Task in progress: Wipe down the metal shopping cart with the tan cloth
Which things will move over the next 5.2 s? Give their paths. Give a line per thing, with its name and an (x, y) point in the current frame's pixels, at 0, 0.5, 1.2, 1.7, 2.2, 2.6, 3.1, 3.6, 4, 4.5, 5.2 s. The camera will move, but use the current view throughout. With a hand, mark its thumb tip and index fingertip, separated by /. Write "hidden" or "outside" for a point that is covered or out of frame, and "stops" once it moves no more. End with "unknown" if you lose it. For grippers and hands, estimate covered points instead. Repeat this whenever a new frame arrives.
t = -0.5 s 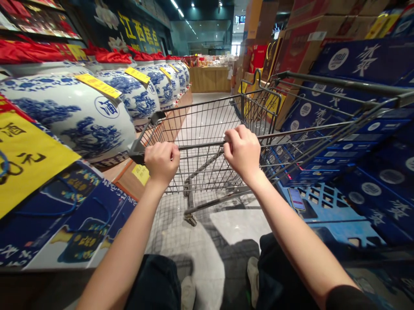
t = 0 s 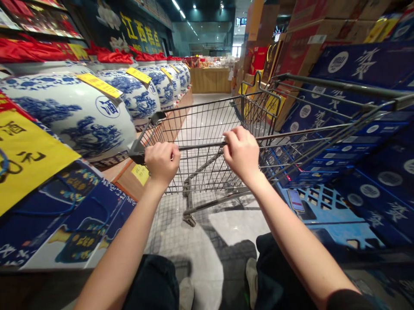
tan cloth: (226, 139) (228, 137) (231, 136) hidden hidden hidden (246, 153) (219, 142) (218, 146) (180, 148) (183, 147)
left hand: (173, 148)/(175, 155) (172, 147)/(171, 156) (173, 147)/(173, 156) (173, 148)/(173, 156) (171, 147)/(172, 154) (171, 147)/(171, 154) (173, 147)/(174, 153) (175, 146)/(178, 144) (216, 155)/(218, 137) (176, 139)/(178, 140) (179, 140)/(177, 137)
right hand: (228, 144)/(221, 138) (226, 145)/(219, 142) (232, 141)/(224, 135) (236, 140)/(227, 137) (246, 146)/(235, 137) (262, 145)/(252, 135) (251, 148)/(240, 137) (221, 154)/(211, 128) (212, 151)/(210, 121) (236, 143)/(236, 144) (238, 143)/(237, 144)

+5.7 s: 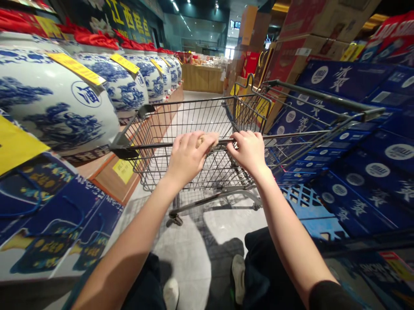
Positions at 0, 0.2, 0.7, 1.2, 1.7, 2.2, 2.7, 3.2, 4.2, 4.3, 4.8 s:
tan cloth: (204, 141) (181, 145) (194, 144) (177, 146) (168, 145) (196, 143) (204, 142) (211, 139) (198, 140) (199, 139) (206, 137)
left hand: (206, 149)/(215, 140) (177, 137)/(176, 135) (189, 147)/(195, 138) (167, 140)/(171, 133) (157, 142)/(160, 136) (191, 143)/(192, 133) (196, 141)/(200, 132) (205, 146)/(209, 130) (190, 150)/(196, 141) (191, 151)/(196, 139) (167, 147)/(170, 144)
right hand: (230, 142)/(231, 144) (231, 142)/(230, 144) (232, 142)/(231, 144) (232, 142)/(231, 144) (232, 142)/(231, 144) (232, 142)/(230, 144) (231, 141)/(229, 143) (228, 143)/(226, 120) (192, 146)/(197, 140) (194, 142)/(198, 138) (197, 144)/(199, 142)

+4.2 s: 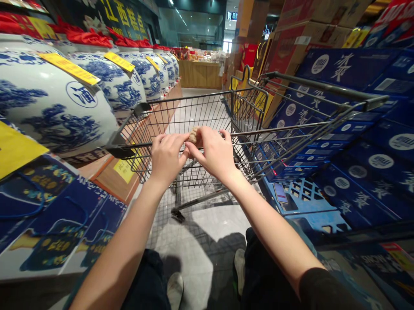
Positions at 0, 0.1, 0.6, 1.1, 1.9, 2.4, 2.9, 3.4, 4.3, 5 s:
tan cloth: (194, 137) (195, 136) (202, 133) (227, 130) hidden hidden hidden (315, 125) (310, 125) (293, 127)
left hand: (187, 147)/(193, 138) (188, 148)/(192, 136) (163, 145)/(167, 142) (165, 145)/(167, 142) (164, 145)/(166, 143) (164, 145)/(166, 144) (163, 145)/(161, 147) (148, 140)/(145, 143) (162, 140)/(149, 145) (165, 141)/(152, 146)
right hand: (188, 143)/(193, 137) (190, 138)/(194, 134) (193, 141)/(196, 139) (227, 135)/(224, 136) (252, 136)/(247, 132) (263, 136)/(258, 131) (281, 128)/(276, 128) (304, 135)/(299, 130) (292, 139)/(289, 129) (286, 140)/(281, 128)

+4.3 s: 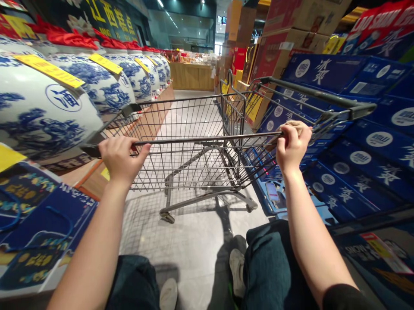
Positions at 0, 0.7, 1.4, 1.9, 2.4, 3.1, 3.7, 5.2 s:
tan cloth: (293, 127) (277, 129) (278, 129) (286, 136) hidden hidden (293, 128) (299, 129)
right hand: (278, 140)/(275, 131) (272, 141)/(267, 130) (298, 141)/(302, 127) (280, 130)/(289, 128) unknown

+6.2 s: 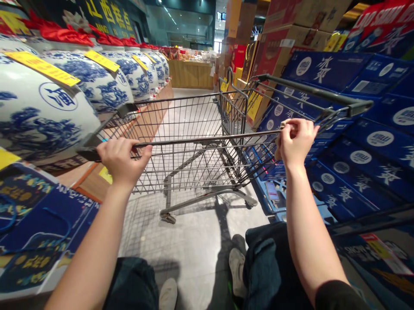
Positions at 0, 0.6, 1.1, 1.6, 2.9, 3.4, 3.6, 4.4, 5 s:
tan cloth: (282, 136) (261, 139) (272, 139) (274, 141) (289, 129) (289, 129) (289, 129) (264, 131) (260, 131)
right hand: (284, 127)/(280, 126) (263, 132)/(260, 127) (274, 130)/(271, 126) (279, 132)/(277, 126) (290, 131)/(290, 123) (290, 131)/(290, 123) (291, 131)/(290, 123) (265, 135)/(263, 126) (266, 133)/(263, 126)

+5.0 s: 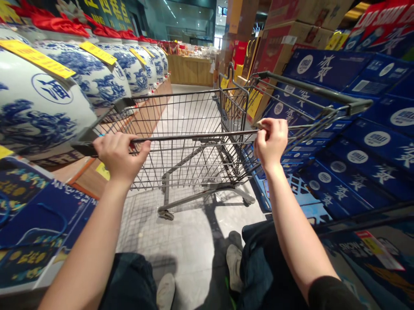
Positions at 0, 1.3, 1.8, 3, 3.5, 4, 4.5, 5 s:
tan cloth: (261, 128) (272, 135) (257, 140) (224, 141) (220, 144) (291, 140) (275, 149) (293, 145)
right hand: (267, 131)/(263, 124) (274, 125)/(269, 123) (259, 125)/(254, 126) (232, 139)/(222, 129) (229, 140)/(219, 130) (300, 142)/(302, 130) (277, 143)/(283, 137) (293, 142)/(295, 134)

